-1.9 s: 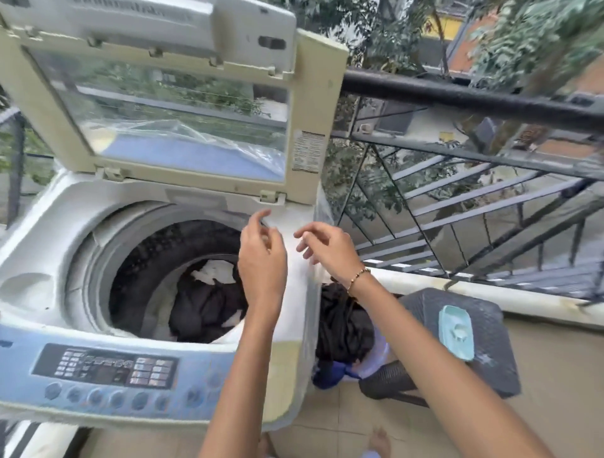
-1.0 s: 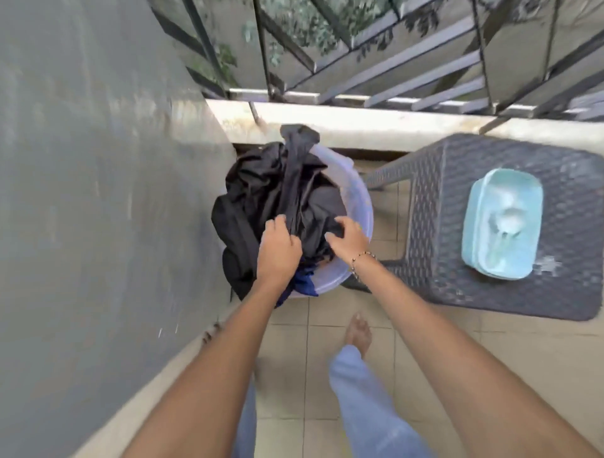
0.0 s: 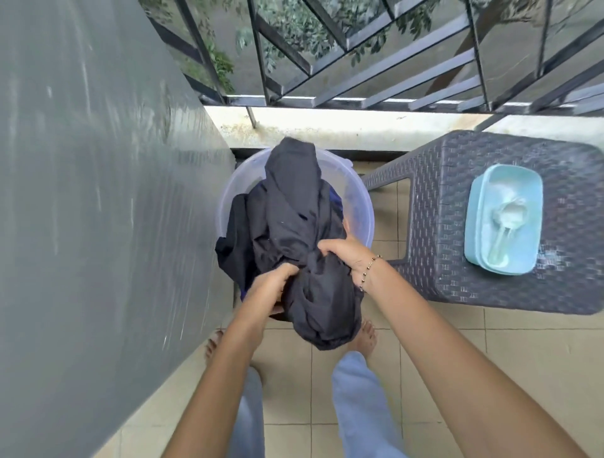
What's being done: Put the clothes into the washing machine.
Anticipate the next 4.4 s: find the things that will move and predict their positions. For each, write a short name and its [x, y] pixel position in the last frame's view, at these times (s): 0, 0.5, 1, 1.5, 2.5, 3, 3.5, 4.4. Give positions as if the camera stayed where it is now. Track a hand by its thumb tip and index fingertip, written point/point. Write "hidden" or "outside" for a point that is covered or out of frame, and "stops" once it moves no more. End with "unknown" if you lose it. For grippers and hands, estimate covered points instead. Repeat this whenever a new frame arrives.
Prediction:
dark grey cloth: [297, 241] [293, 246] [310, 237] [315, 254] hidden hidden hidden hidden
left hand: [298, 271]/[299, 279] [262, 207]/[284, 228] [241, 221]/[238, 215] [307, 194]/[315, 212] unknown
right hand: [323, 253]/[318, 236] [329, 256]/[320, 229] [329, 231]/[337, 235] [320, 217]/[315, 197] unknown

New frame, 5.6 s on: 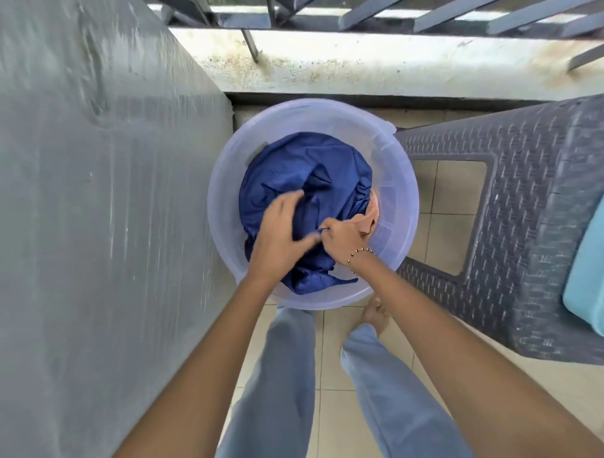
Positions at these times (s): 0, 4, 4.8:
blue curtain: [307, 198] [347, 260] hidden
left hand: [315, 229]/[299, 190] [208, 201]/[286, 209] unknown
right hand: [328, 229]/[322, 229] [440, 237]/[401, 258] unknown

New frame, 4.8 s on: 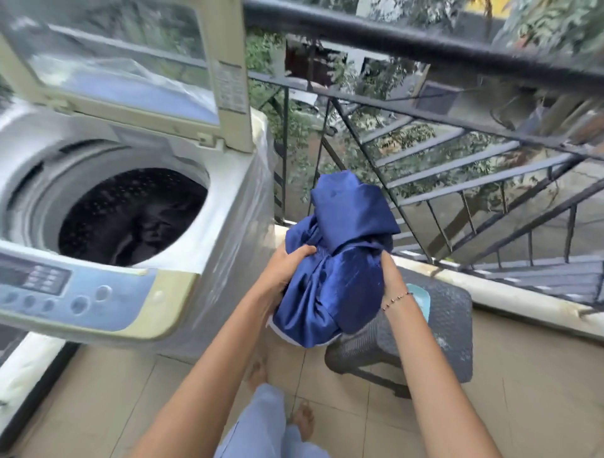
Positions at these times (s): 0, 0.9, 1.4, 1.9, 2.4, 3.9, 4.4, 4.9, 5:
blue curtain: [338, 263] [55, 139] [144, 240] [144, 240] [144, 240] hidden hidden hidden hidden
peach cloth: hidden [291, 307] [291, 307] [291, 307] [291, 307] [303, 292] [306, 290] [307, 289] [315, 284]
left hand: [316, 251]/[317, 234] outside [116, 206]/[113, 212] [151, 174]/[154, 169] [293, 205]/[297, 197] [294, 295]/[299, 301] [299, 285]/[304, 286] [307, 276]/[311, 270] [302, 265]/[305, 266]
right hand: [355, 233]/[349, 242] [89, 89]/[69, 94] [150, 202]/[162, 202] [155, 168]/[146, 169] [330, 220]/[318, 219] [319, 307]/[319, 309] [307, 304]/[314, 289] [316, 296]/[310, 291] [334, 290]/[332, 283]

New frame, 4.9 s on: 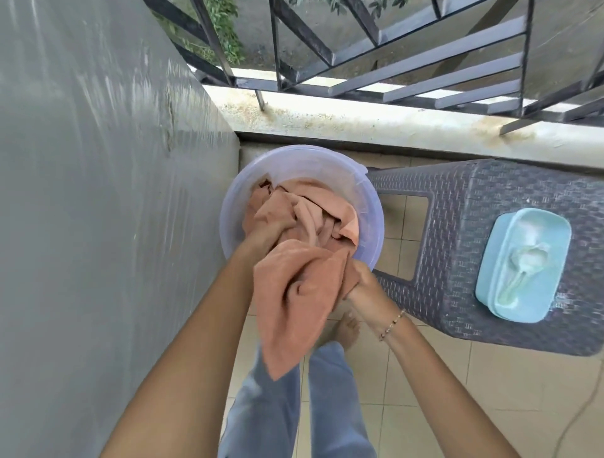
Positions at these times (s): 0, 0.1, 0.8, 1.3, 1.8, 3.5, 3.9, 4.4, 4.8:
peach cloth: [302, 260] [318, 236] [325, 246] [299, 230] [324, 251] [304, 276] [298, 279] [310, 266] [319, 256]
left hand: [297, 233]/[305, 209] [284, 201]/[290, 194] [285, 258]/[282, 209] [347, 240]/[342, 227] [332, 241]/[351, 253] [300, 270]/[303, 283] [339, 282]/[339, 304] unknown
right hand: [324, 276]/[309, 274] [357, 241]/[353, 228] [357, 247]/[356, 250] [322, 259]/[321, 233] [320, 289]/[329, 237] [339, 236]/[341, 238] [318, 273]/[309, 278] unknown

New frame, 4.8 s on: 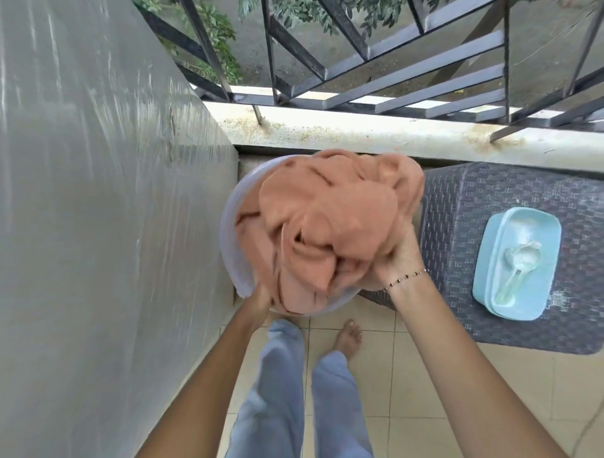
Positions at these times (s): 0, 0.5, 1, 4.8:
peach cloth: [318, 259] [328, 248] [302, 265] hidden

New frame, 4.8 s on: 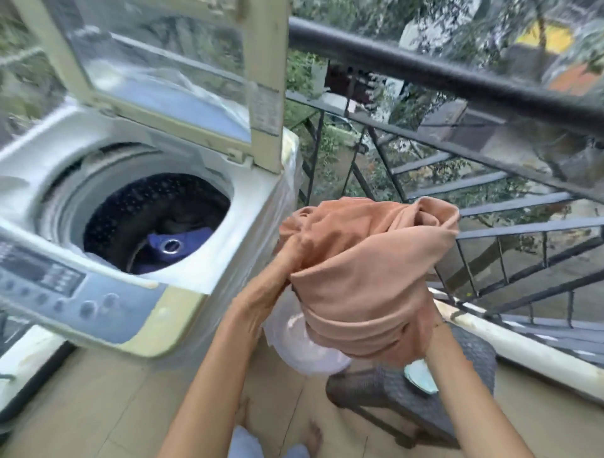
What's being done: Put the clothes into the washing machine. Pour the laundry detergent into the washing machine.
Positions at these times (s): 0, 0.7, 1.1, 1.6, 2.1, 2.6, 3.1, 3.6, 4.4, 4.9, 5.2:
peach cloth: hidden [166, 177] [172, 188] [162, 243] [163, 238] [163, 238] [163, 238] [163, 238] [163, 238] [163, 238] hidden
grey detergent drawer: [151, 138] [151, 138] [151, 138] [151, 138] [151, 138] [156, 138] [151, 142] [136, 139] [119, 132] hidden hidden

